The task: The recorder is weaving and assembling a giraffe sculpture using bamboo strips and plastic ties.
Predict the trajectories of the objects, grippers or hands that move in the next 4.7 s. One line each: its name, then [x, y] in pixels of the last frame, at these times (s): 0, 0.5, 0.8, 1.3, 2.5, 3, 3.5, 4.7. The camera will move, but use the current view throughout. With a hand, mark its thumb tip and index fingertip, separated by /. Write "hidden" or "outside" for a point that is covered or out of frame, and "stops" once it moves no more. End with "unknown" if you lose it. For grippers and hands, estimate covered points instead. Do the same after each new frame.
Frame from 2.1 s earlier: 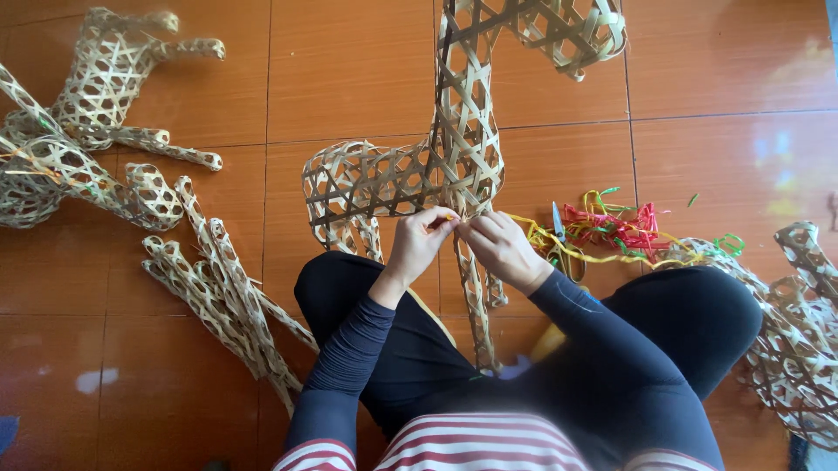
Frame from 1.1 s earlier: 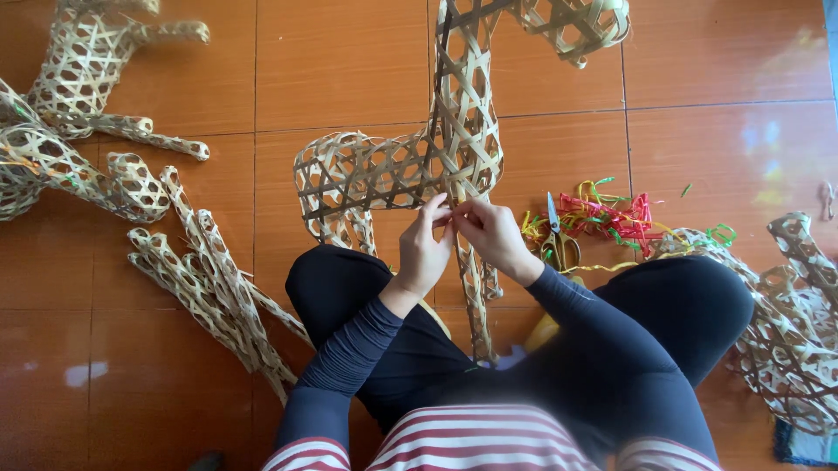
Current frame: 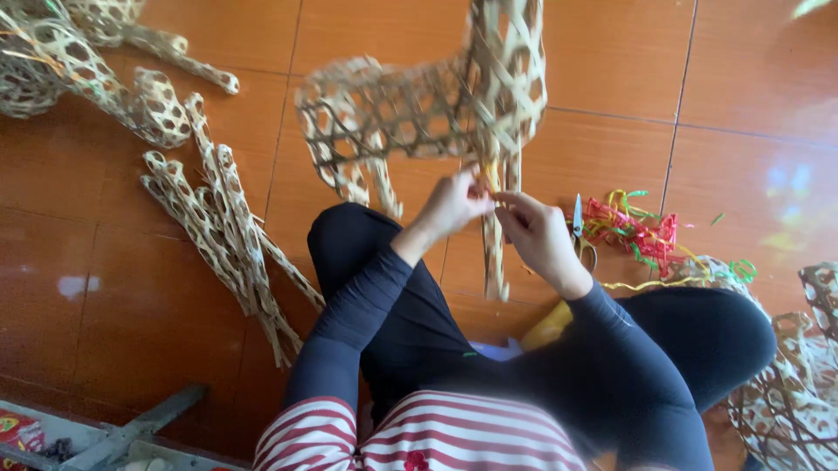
woven bamboo giraffe sculpture: [478, 79] [452, 58] [492, 55] stops
long yellow plastic tie: [492, 181] [487, 190] [481, 190] [491, 221] [483, 233] [505, 253] [504, 247] [497, 264]
scissors with brass-colored handles: [579, 232] [579, 232] [579, 232] [579, 232] [575, 197] [560, 154] [593, 173] [568, 221]
left hand: [493, 203]/[490, 182] [472, 157]/[470, 136] [455, 162]/[452, 157] [479, 155]/[472, 166] [470, 160]/[464, 164] [469, 168]/[460, 173] [467, 166]/[460, 170] [478, 198]/[473, 198]
right hand: [499, 214]/[494, 200] [498, 231]/[506, 231] [501, 232]/[511, 232] [543, 188]/[529, 195] [559, 189]/[564, 190] [530, 140]/[540, 120] [565, 145]/[563, 162] [564, 234]/[576, 224]

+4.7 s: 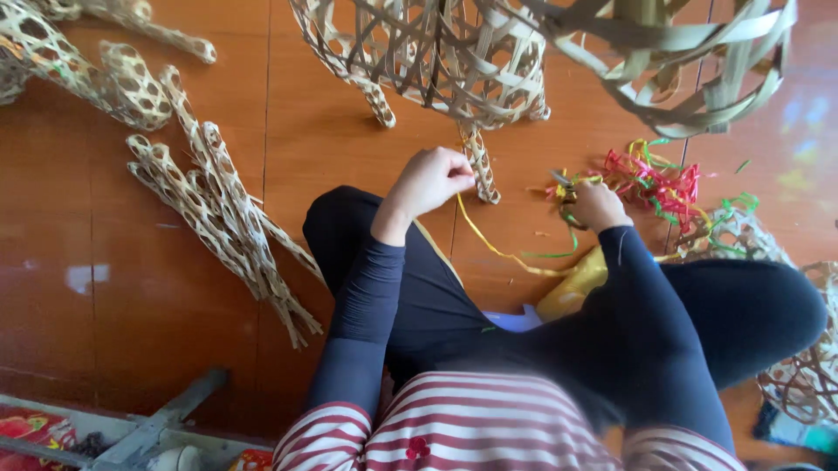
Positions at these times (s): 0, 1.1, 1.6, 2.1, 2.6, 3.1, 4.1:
woven bamboo giraffe sculpture: [471, 46] [504, 104] [478, 52] [490, 21] [489, 15] outside [517, 11]
long yellow plastic tie: [495, 249] [519, 140] [506, 139] [509, 145] [499, 146] [619, 259] [548, 52]
right hand: [565, 206]/[576, 195] [493, 164]/[513, 140] [484, 157]/[506, 145] [488, 158]/[501, 140] [476, 156]/[494, 144] [516, 310]/[497, 281] [566, 46]/[566, 52]

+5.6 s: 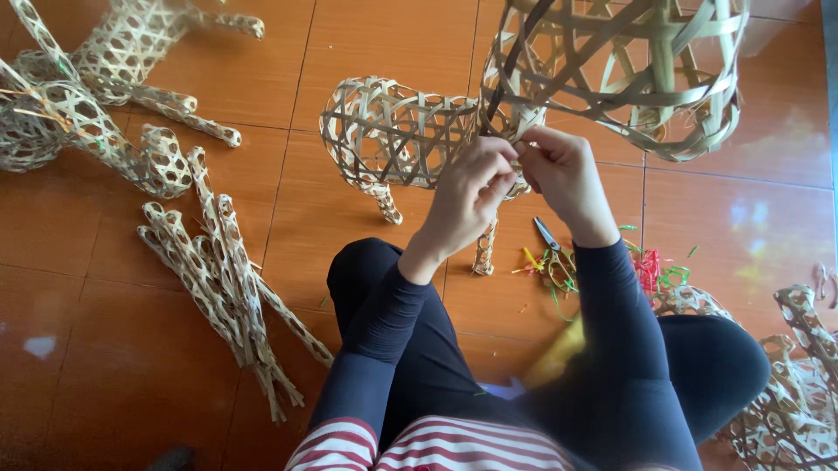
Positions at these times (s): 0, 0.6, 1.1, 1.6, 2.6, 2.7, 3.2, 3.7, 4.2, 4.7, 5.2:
woven bamboo giraffe sculpture: [508, 105] [506, 105] [503, 114] [497, 114] [514, 115] [514, 124] [514, 123] [508, 127] stops
long yellow plastic tie: [519, 152] [513, 170] [540, 273] [519, 235] [516, 231] [523, 242] [539, 247] [534, 199] [587, 200] [605, 241] [511, 170]
left hand: [513, 171]/[502, 173] [514, 170]/[516, 163] [511, 176]/[505, 168] [507, 162]/[509, 153] [506, 179]/[518, 169] [501, 176]/[519, 171] [520, 171]/[517, 170] [515, 173]/[516, 165] [508, 167]/[515, 157] [505, 181]/[500, 153] [508, 173]/[502, 167]
right hand: [519, 145]/[514, 154] [509, 211]/[507, 181] [531, 176]/[529, 175] [524, 162]/[515, 142] [550, 157]/[557, 160] [549, 164]/[553, 166] [528, 183]/[534, 172] [532, 180]/[535, 175] [522, 178]/[520, 167] stops

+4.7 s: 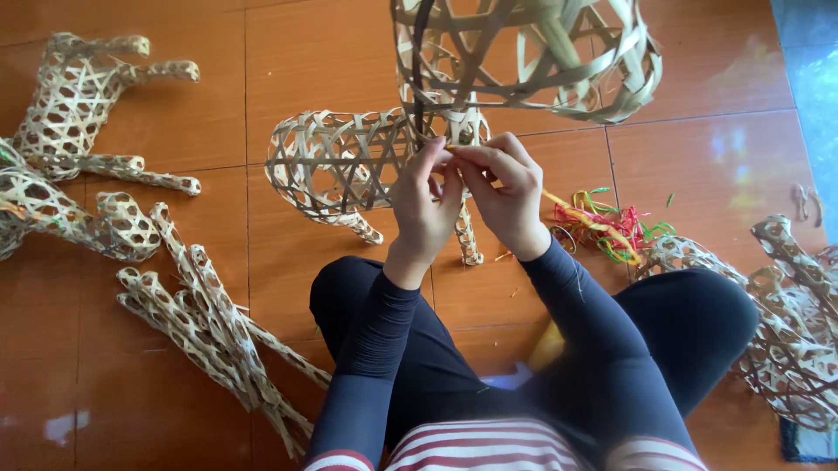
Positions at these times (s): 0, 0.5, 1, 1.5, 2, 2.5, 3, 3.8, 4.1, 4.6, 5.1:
woven bamboo giraffe sculpture: [439, 115] [440, 109] [442, 113] [485, 116] [482, 117] [461, 92] [460, 99] [465, 87] [461, 86] [459, 87] [476, 81]
long yellow plastic tie: [560, 205] [455, 152] [456, 148] [520, 142] [501, 180] [460, 187] [446, 245] [474, 229] [472, 226] [464, 212] [479, 221]
scissors with brass-colored handles: [537, 224] [537, 224] [537, 224] [537, 224] [537, 224] [537, 224] [537, 224] [535, 218] [536, 222] [559, 176] [520, 164]
left hand: [454, 164]/[438, 138] [453, 155]/[444, 151] [447, 155]/[441, 160] [467, 168]/[450, 157] [455, 173]/[444, 136] [432, 149]/[420, 150] [476, 161]/[453, 161] [459, 167]/[447, 173] [456, 169]/[447, 174] [459, 169]/[451, 167] [474, 173]/[467, 169]
right hand: [462, 162]/[459, 148] [466, 156]/[459, 151] [483, 115]/[498, 97] [497, 167]/[503, 172] [484, 224]/[502, 196] [452, 244]/[477, 212] [438, 273]/[455, 276] [547, 246]/[553, 236] [533, 248]/[548, 227] [538, 190]/[549, 178] [503, 184]/[508, 167]

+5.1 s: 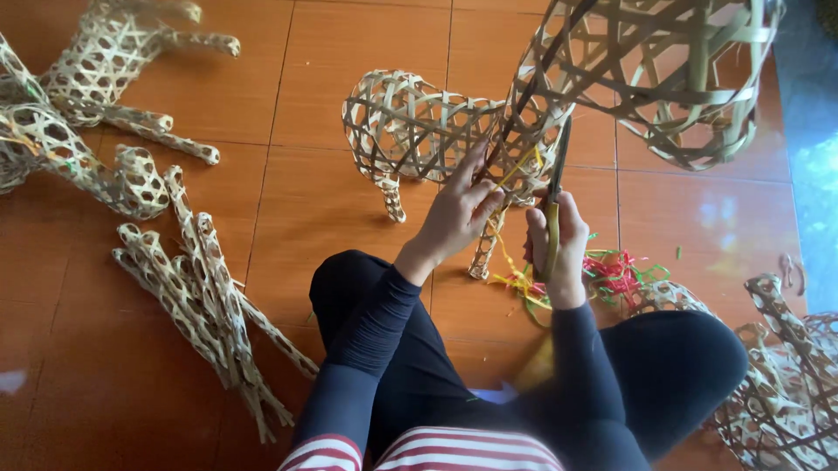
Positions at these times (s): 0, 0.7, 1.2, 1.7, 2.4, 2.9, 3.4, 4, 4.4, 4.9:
long yellow plastic tie: [501, 242] [497, 183] [502, 241] [507, 243] [524, 242] [515, 242] [546, 200] [541, 203] [524, 195] [597, 226]
scissors with brass-colored handles: [554, 194] [549, 199] [581, 224] [662, 248] stops
left hand: [504, 195]/[497, 191] [496, 197]/[503, 196] [493, 192]/[497, 196] [509, 215]/[503, 217] [504, 242]/[507, 238] [514, 239]/[519, 229] [534, 210]/[528, 208] [534, 221]/[539, 203] [516, 193]/[517, 184] [504, 143]/[510, 119]
right hand: [530, 210]/[536, 196] [539, 228]/[521, 203] [561, 227]/[577, 220] [537, 222]/[531, 210] [548, 242]/[548, 250] [515, 247]/[512, 237] [573, 201]/[569, 210] [556, 206]/[552, 206] [531, 209]/[538, 197] [550, 133]/[555, 141]

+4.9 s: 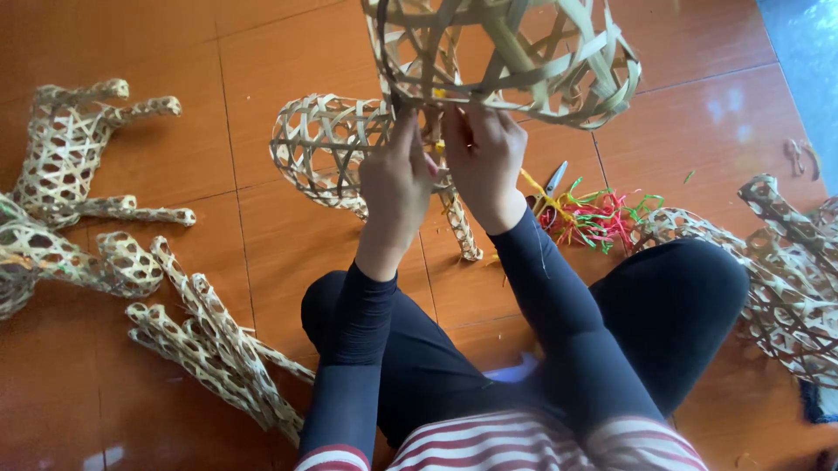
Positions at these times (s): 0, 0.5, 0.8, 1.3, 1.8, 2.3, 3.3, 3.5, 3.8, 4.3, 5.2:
woven bamboo giraffe sculpture: [426, 92] [419, 103] [434, 116] [450, 106] [444, 122] [438, 127] [412, 122] [414, 125] [414, 122] [433, 131] [449, 140]
long yellow plastic tie: [530, 183] [540, 205] [538, 222] [537, 208] [450, 140] [437, 171] [425, 197] [422, 194] [449, 196] [452, 186] [435, 226]
left hand: [419, 128]/[417, 103] [403, 128]/[402, 121] [400, 137]/[396, 134] [424, 145]/[425, 150] [439, 152]/[437, 150] [441, 169]/[450, 139] [436, 164]/[425, 161] [445, 173]/[433, 169] [441, 152]/[431, 146] [439, 159]/[430, 147] [449, 171]/[444, 162]
right hand: [455, 106]/[462, 112] [415, 125]/[409, 125] [423, 136]/[412, 131] [445, 122]/[448, 115] [458, 158]/[458, 149] [434, 198]/[436, 188] [452, 163]/[449, 155] [458, 153]/[448, 131] [463, 153]/[432, 128] [466, 144]/[474, 147] [464, 188]/[468, 187]

